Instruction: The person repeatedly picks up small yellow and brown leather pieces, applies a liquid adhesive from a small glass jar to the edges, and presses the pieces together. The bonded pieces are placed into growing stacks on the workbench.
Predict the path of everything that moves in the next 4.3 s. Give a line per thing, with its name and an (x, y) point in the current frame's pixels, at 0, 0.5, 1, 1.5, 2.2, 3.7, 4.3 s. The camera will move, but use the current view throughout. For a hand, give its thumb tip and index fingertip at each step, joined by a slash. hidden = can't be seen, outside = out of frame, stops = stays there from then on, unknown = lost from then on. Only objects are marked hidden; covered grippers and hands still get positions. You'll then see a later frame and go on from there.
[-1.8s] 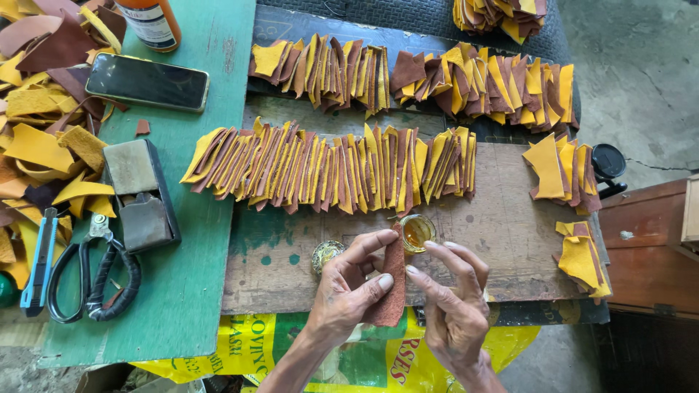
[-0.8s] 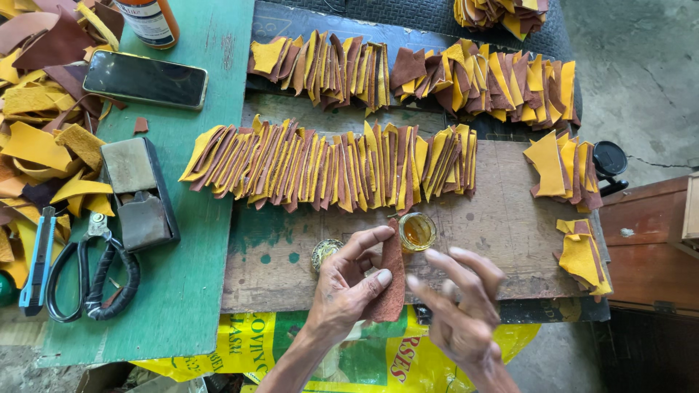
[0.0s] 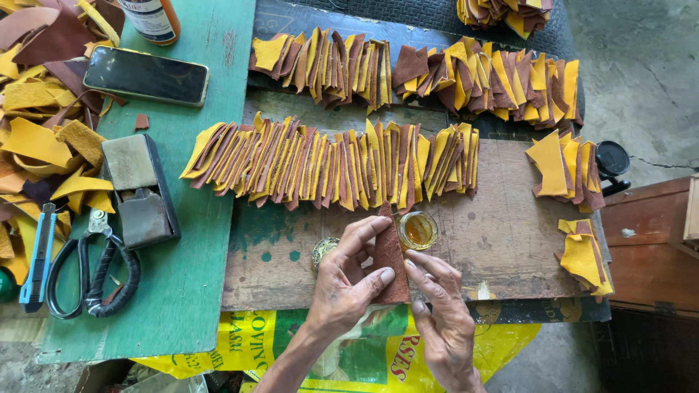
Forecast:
brown leather piece: (389, 259) (385, 254) (378, 242) (379, 245) (388, 252) stops
left hand: (396, 278)/(390, 225) (394, 277)/(383, 218) (399, 272)/(369, 205) (395, 271)/(373, 211) (397, 275)/(384, 214) (401, 270)/(382, 210) (396, 269)/(378, 210)
right hand: (413, 303)/(406, 261) (418, 293)/(405, 262) (433, 286)/(411, 278) (446, 251)/(429, 244) (419, 282)/(403, 249) (435, 302)/(410, 267) (439, 304)/(413, 280)

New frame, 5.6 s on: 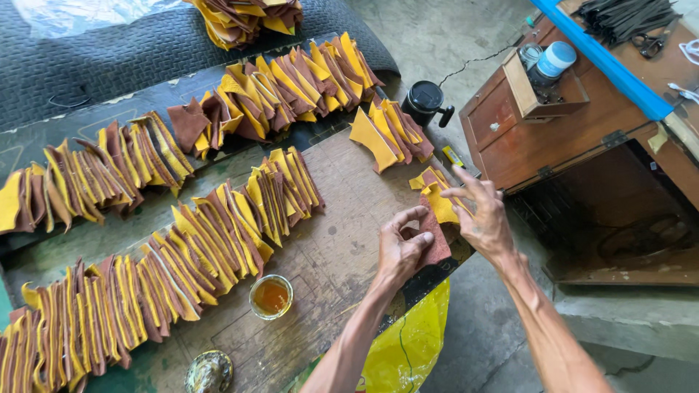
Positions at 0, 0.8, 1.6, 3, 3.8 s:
brown leather piece: (433, 234) (441, 209) (447, 207) (440, 221) (440, 221)
left hand: (429, 236)/(425, 211) (436, 210)/(429, 186) (442, 209)/(432, 182) (372, 281)/(376, 258) (351, 298)/(352, 278)
right hand: (456, 208)/(456, 166) (453, 209)/(457, 155) (463, 207)/(473, 155) (453, 190)/(456, 156) (377, 164)/(358, 144)

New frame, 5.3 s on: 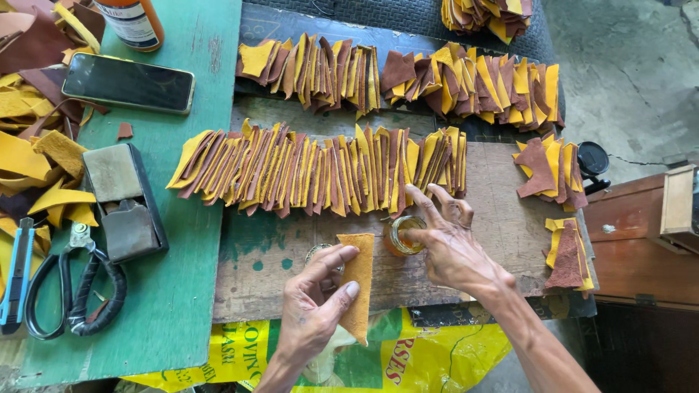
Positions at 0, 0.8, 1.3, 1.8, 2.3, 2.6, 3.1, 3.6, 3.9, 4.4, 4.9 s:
yellow leather piece: (357, 284) (369, 287) (383, 288) (386, 289) (384, 285) (385, 283) (386, 283) (391, 272) (389, 269) (380, 261) (383, 263)
left hand: (356, 289)/(353, 252) (375, 292)/(376, 251) (387, 297)/(388, 251) (390, 298)/(392, 252) (389, 294)/(389, 249) (390, 291)/(391, 246) (392, 292)/(391, 247) (401, 299)/(392, 240) (399, 294)/(390, 237) (391, 286)/(382, 230) (394, 289)/(385, 231)
right hand: (438, 260)/(404, 238) (447, 254)/(418, 251) (409, 275)/(413, 244) (408, 277)/(411, 244) (409, 289)/(408, 261) (408, 296)/(409, 264) (416, 304)/(414, 280) (416, 297)/(414, 260) (418, 301)/(412, 267) (414, 313)/(406, 278) (411, 308)/(409, 276)

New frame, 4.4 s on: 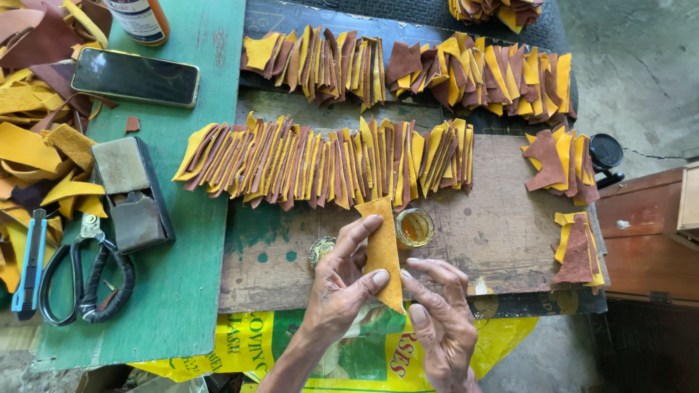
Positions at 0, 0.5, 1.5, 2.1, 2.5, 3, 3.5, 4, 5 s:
yellow leather piece: (382, 253) (387, 256) (380, 238) (375, 238) (379, 234) (380, 238) (379, 236) (369, 229) (463, 233)
left hand: (389, 277)/(381, 220) (392, 279)/(384, 222) (395, 278)/(380, 217) (393, 281)/(376, 217) (396, 277)/(379, 213) (398, 280)/(380, 215) (395, 278)/(376, 213) (389, 269)/(362, 208) (451, 279)/(441, 227)
right hand: (412, 303)/(405, 268) (409, 299)/(408, 267) (419, 294)/(416, 256) (443, 247)/(425, 244) (411, 300)/(404, 252) (407, 299)/(401, 249) (404, 296)/(398, 253) (407, 295)/(399, 270) (472, 320)/(464, 284)

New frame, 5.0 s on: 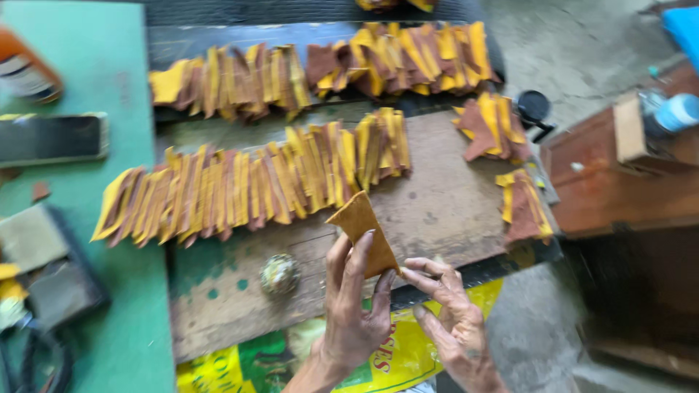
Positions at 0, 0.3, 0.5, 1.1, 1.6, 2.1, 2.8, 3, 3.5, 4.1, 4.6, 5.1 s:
yellow leather piece: (366, 235) (472, 234) (513, 210) (529, 197) (526, 192) (525, 190) (517, 212) stops
notched brown leather piece: (478, 131) (478, 131) (478, 131) (478, 131) (478, 131) (478, 131) (478, 131) (478, 131) (477, 136) (318, 264) (307, 274) (317, 280)
left hand: (390, 274)/(362, 228) (472, 255)/(473, 217) (513, 231)/(510, 200) (530, 215)/(524, 188) (526, 213)/(521, 185) (526, 212)/(522, 185) (471, 250)/(477, 232) (470, 250)/(475, 232) (475, 256)/(477, 242) (327, 282)/(309, 250) (301, 296)/(293, 259) (311, 298)/(305, 258)
right hand: (421, 308)/(405, 276) (573, 254)/(577, 223) (584, 237)/(605, 201) (567, 215)/(582, 181) (558, 206)/(568, 169) (550, 212)/(555, 172) (511, 143)/(530, 110) (500, 139)/(520, 103) (506, 160)/(531, 130) (391, 249)/(369, 226) (389, 248)/(354, 240) (387, 249)/(361, 246)

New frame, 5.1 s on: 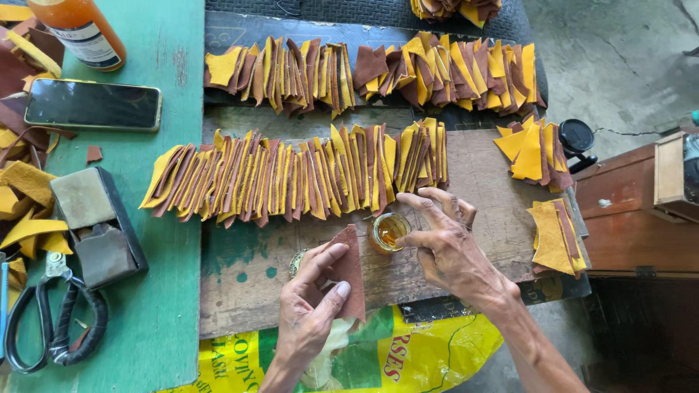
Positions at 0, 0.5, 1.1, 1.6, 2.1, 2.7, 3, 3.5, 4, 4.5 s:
notched brown leather piece: (347, 273) (368, 279) (373, 281) (369, 272) (368, 271) (372, 260) (370, 258) (367, 253) (361, 248) (355, 243)
left hand: (348, 288)/(347, 248) (364, 295)/(364, 245) (370, 295)/(370, 245) (367, 290)/(366, 242) (368, 289)/(365, 240) (379, 291)/(367, 233) (376, 286)/(362, 228) (375, 283)/(359, 226) (373, 279)/(349, 220) (371, 274)/(345, 217)
right hand: (424, 254)/(400, 247) (403, 268)/(397, 241) (391, 295)/(390, 239) (397, 291)/(384, 259) (404, 287)/(386, 270) (400, 313)/(393, 258) (393, 314)/(387, 267) (398, 299)/(388, 269) (407, 300)/(388, 276) (410, 302)/(388, 284)

